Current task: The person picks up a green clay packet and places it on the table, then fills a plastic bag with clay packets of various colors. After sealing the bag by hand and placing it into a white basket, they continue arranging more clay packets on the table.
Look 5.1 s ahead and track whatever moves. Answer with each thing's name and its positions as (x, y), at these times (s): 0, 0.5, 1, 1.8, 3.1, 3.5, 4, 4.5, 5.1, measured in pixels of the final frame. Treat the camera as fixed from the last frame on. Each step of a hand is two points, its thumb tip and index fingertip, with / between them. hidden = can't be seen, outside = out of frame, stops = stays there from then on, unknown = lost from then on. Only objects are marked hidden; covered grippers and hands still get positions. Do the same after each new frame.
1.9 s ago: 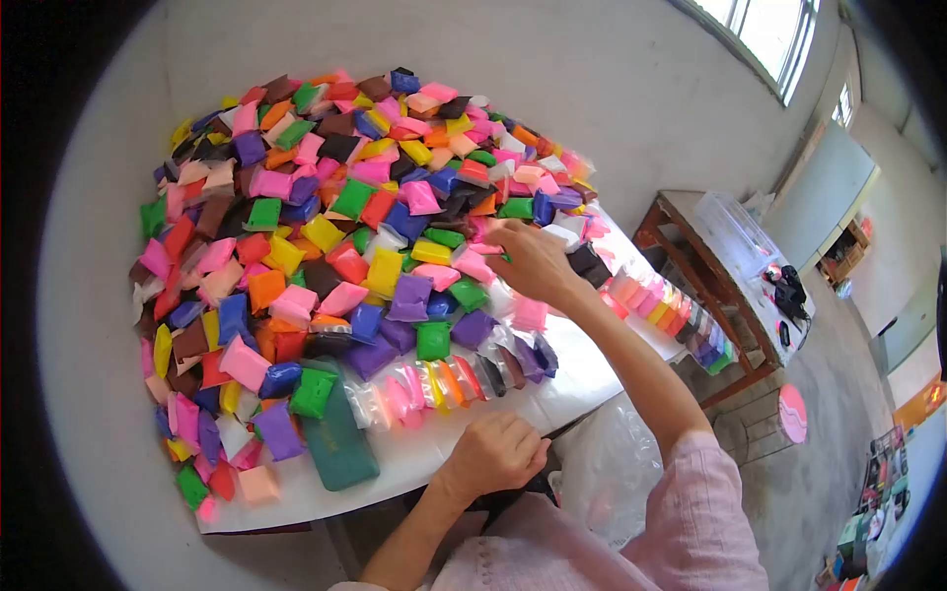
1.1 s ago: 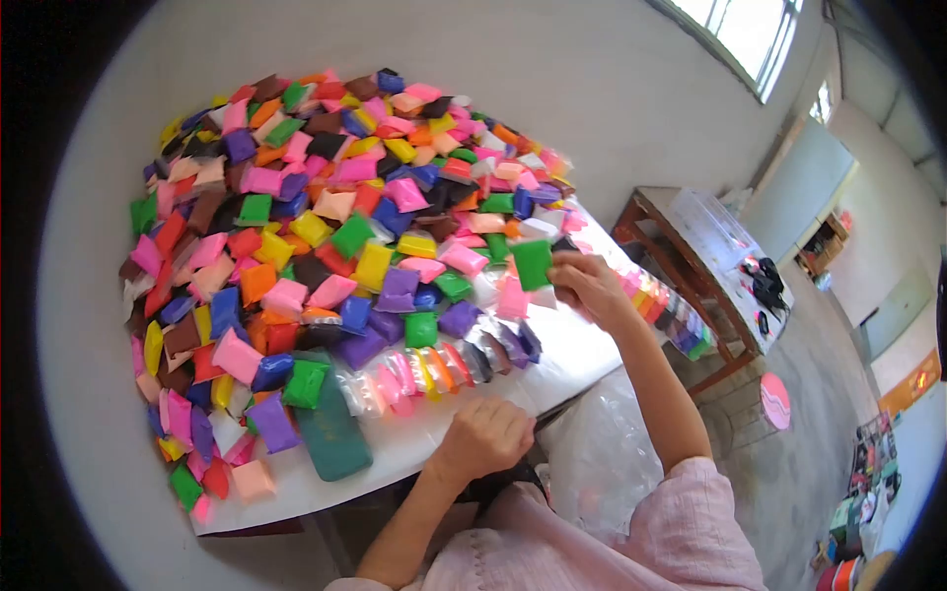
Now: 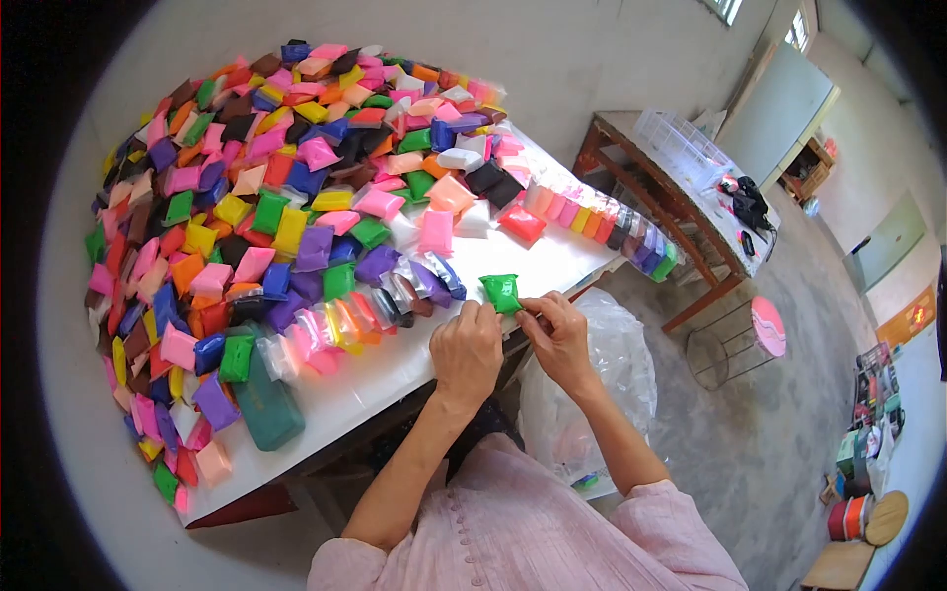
green clay packet: (502, 293) (500, 292) (501, 294) (523, 299) (462, 266) stops
left hand: (501, 319)/(489, 317) (498, 319)/(487, 320) (489, 318)/(482, 321) (495, 337)/(494, 325) (454, 354)/(453, 334) (453, 357)/(452, 335) (451, 353)/(457, 337) (528, 455)/(535, 448) (535, 450)/(529, 430)
right hand: (520, 315)/(522, 304) (522, 313)/(528, 309) (520, 316)/(530, 319) (503, 314)/(532, 280) (455, 237)/(422, 224) (383, 161)/(387, 129) (655, 368)/(649, 378) (588, 384)/(618, 373) (620, 424)/(623, 417)

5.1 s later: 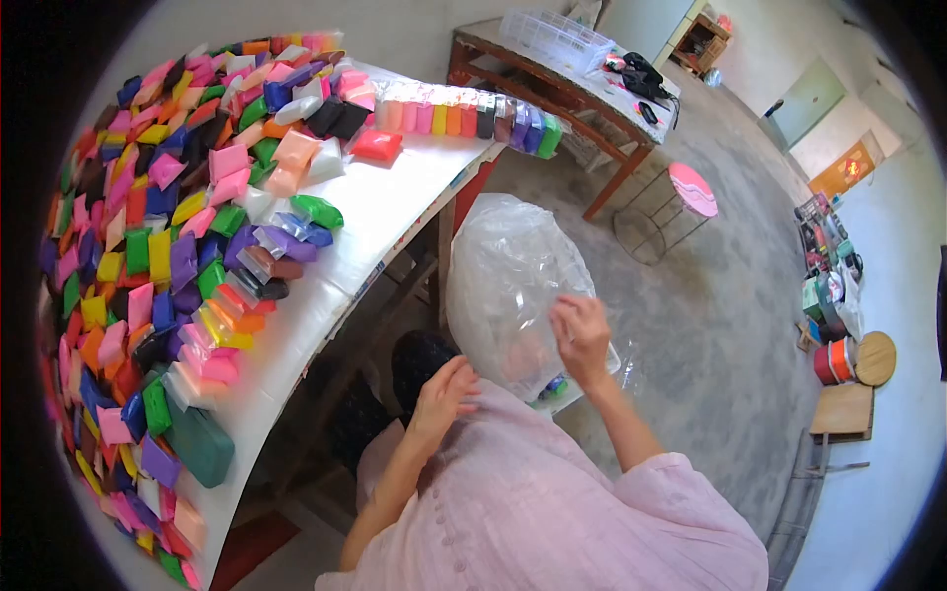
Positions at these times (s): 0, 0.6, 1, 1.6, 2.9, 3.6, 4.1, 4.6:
small clear plastic bag: (511, 347) (448, 358) (434, 363) (426, 378) (403, 391) (410, 406) (385, 391) (385, 389)
left hand: (471, 378)/(461, 358) (439, 397)/(454, 379) (401, 408)/(416, 383) (359, 399)/(358, 383) (392, 448)/(359, 419) (371, 438)/(360, 426) (423, 418)/(422, 398) (383, 443)/(371, 439)
right hand: (555, 320)/(555, 312) (523, 348)/(548, 308) (508, 310)/(529, 273) (480, 330)/(480, 332) (503, 330)/(504, 326) (479, 372)/(482, 370) (463, 374)/(478, 360) (439, 395)/(442, 392)

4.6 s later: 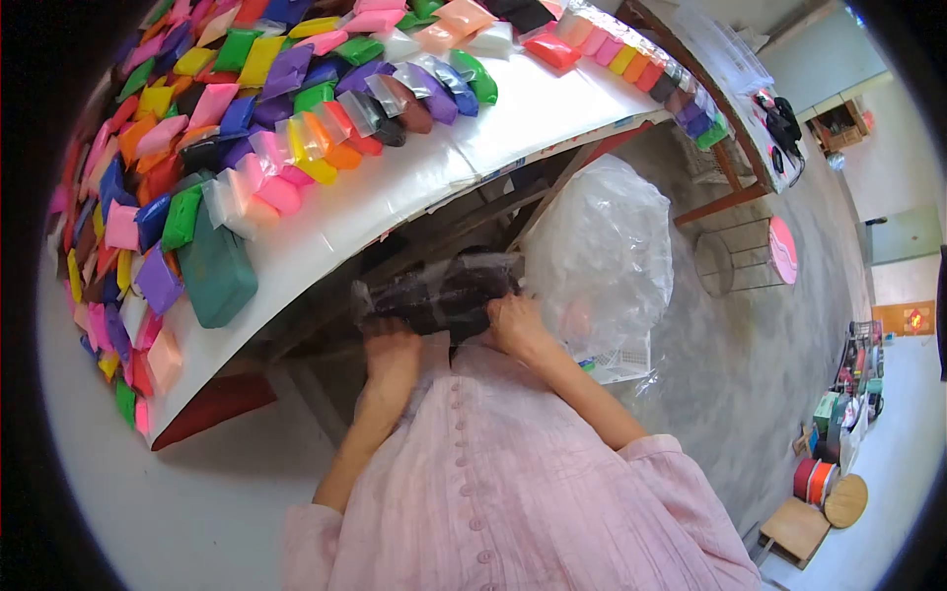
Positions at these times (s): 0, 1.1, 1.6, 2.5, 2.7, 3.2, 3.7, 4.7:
green clay packet: (476, 78) (476, 78) (476, 78) (494, 60) (618, 108) (538, 222) (499, 281) (501, 292)
small clear plastic bag: (440, 293) (428, 302) (432, 295) (435, 299) (435, 301) (421, 299) (433, 317) (425, 300)
blue clay packet: (456, 89) (456, 89) (456, 89) (477, 72) (587, 126) (492, 284) (490, 294) (487, 301)
left hand: (413, 347)/(402, 338) (459, 341)/(463, 315) (461, 344)/(461, 319) (472, 341)/(475, 312) (480, 342)/(480, 312) (469, 351)/(462, 323) (472, 356)/(451, 321) (472, 330)/(475, 303)
right hand: (492, 322)/(495, 320) (497, 287)/(500, 253) (450, 131)/(456, 43) (466, 70)/(486, 35) (580, 120)/(613, 80) (489, 298)/(506, 284) (492, 296)/(518, 280) (488, 321)/(511, 290)

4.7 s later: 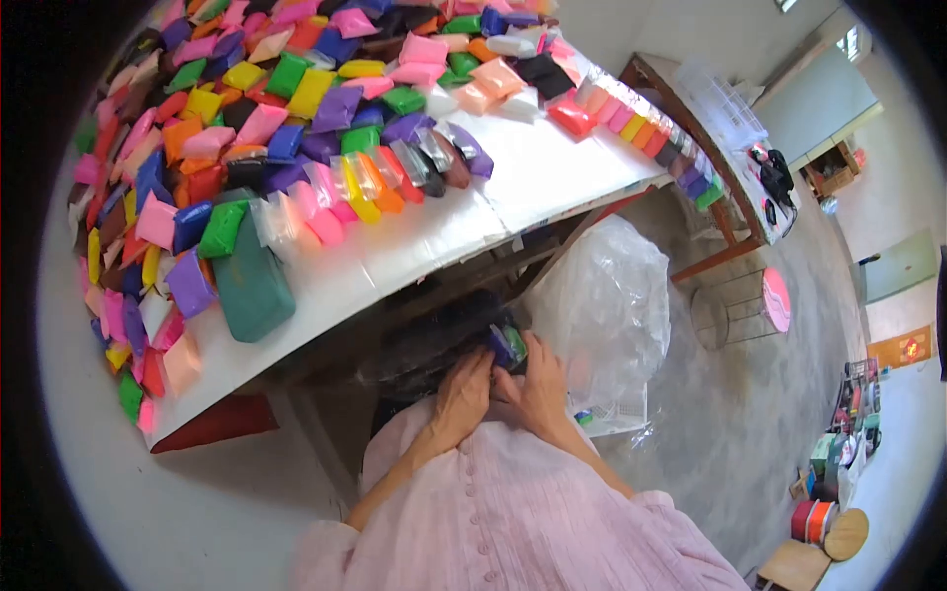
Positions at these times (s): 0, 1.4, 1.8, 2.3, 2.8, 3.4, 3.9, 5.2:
small clear plastic bag: (444, 343) (437, 355) (442, 354) (447, 357) (446, 356) (448, 357) (446, 358) (440, 363)
blue clay packet: (502, 347) (500, 337) (505, 338) (511, 339) (518, 340) (518, 338) (518, 339) hidden
purple and brown clay packets: (459, 155) (504, 367) (494, 339) (505, 353) (503, 342) (502, 341) (502, 342) hidden
red and black clay packets: (411, 170) (411, 170) (411, 170) (411, 170) (411, 170) (407, 164) (408, 161) (474, 356)
left hand: (485, 375)/(489, 350) (495, 379)/(501, 358) (476, 383)/(481, 357) (475, 376)/(477, 354) (479, 380)/(483, 350) (472, 378)/(480, 350) (471, 381)/(480, 352) (468, 386)/(482, 363)
right hand: (502, 366)/(525, 338) (492, 376)/(500, 350) (481, 351)/(500, 330) (499, 366)/(519, 342) (463, 231)/(498, 185) (393, 190)/(400, 127) (403, 172)/(401, 139) (475, 356)/(491, 327)

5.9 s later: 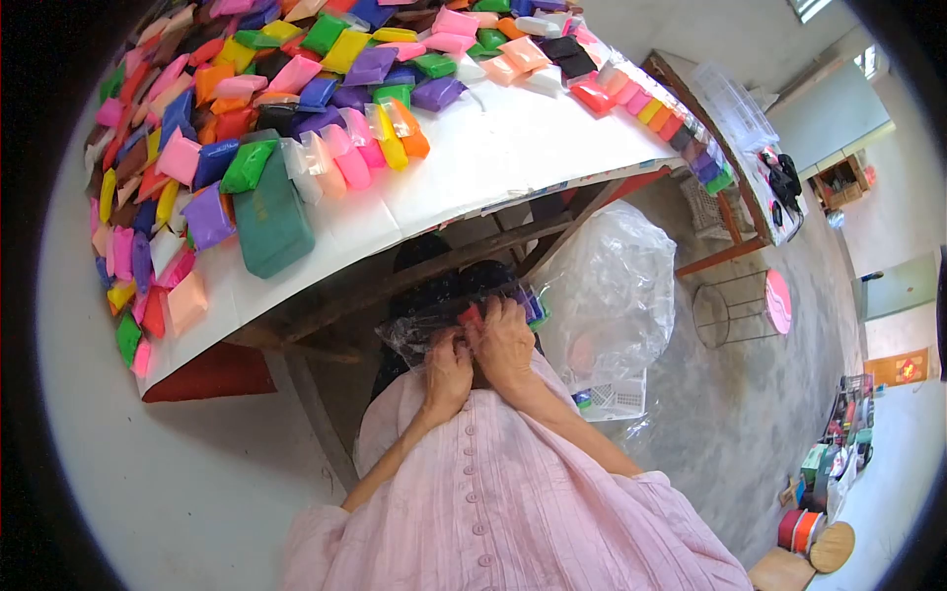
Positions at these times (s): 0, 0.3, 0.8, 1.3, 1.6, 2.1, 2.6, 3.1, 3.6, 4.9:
yellow and orange clay packets: (398, 133) (398, 133) (398, 133) (395, 135) (408, 120) (520, 373) (462, 331) stops
left hand: (459, 344)/(459, 327) (460, 345)/(461, 327) (478, 336)/(473, 322) (473, 338)/(470, 330) (471, 335)/(468, 328) (470, 338)/(468, 319) (468, 357)/(476, 337) (442, 348)/(442, 321) (451, 344)/(442, 321) (452, 347)/(445, 335)
right hand: (468, 322)/(489, 300) (473, 331)/(490, 302) (542, 273)/(548, 246) (391, 166)/(369, 99) (406, 139)/(403, 90) (528, 384)/(509, 346) (469, 344)/(459, 305) (460, 341)/(449, 304) (471, 335)/(465, 299) (354, 187)/(326, 122)

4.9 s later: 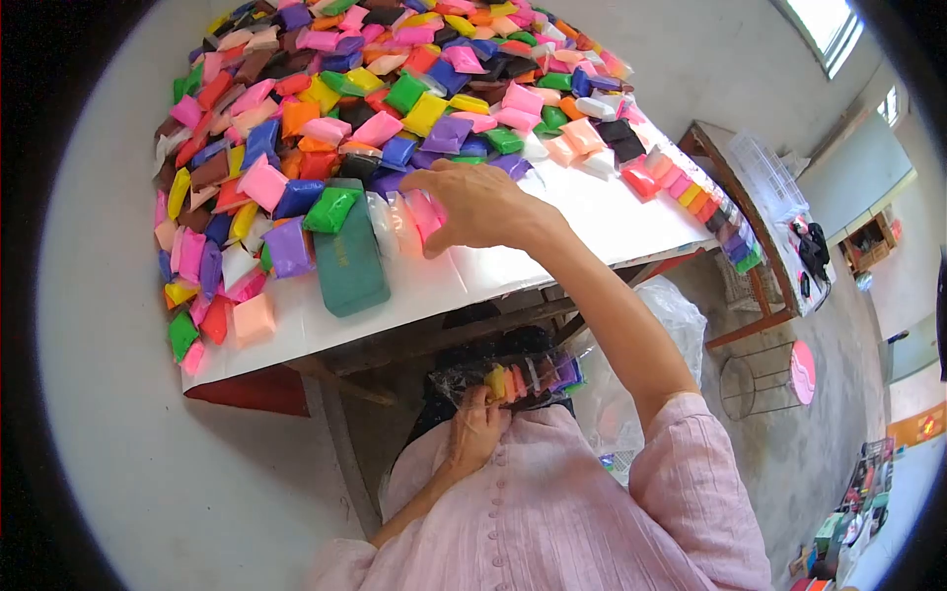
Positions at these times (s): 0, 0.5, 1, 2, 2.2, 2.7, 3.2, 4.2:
two pink clay packets: (426, 216) (483, 226) (517, 420) (466, 388) (468, 385) (466, 386) (476, 379) (479, 381)
white and peach clay packets: (394, 226) (394, 226) (394, 226) (394, 226) (394, 226) (394, 226) (394, 226) (476, 305)
left hand: (494, 401)/(488, 390) (491, 403)/(488, 390) (498, 412)/(495, 385) (459, 394)/(431, 381) (450, 379)/(434, 373) (448, 386)/(444, 380) stops
right hand: (433, 250)/(411, 185) (486, 247)/(477, 197) (522, 433)/(511, 404) (475, 399)/(464, 374) (477, 393)/(468, 371) (471, 383)/(480, 373) (486, 410)/(483, 379) (477, 295)/(502, 274)

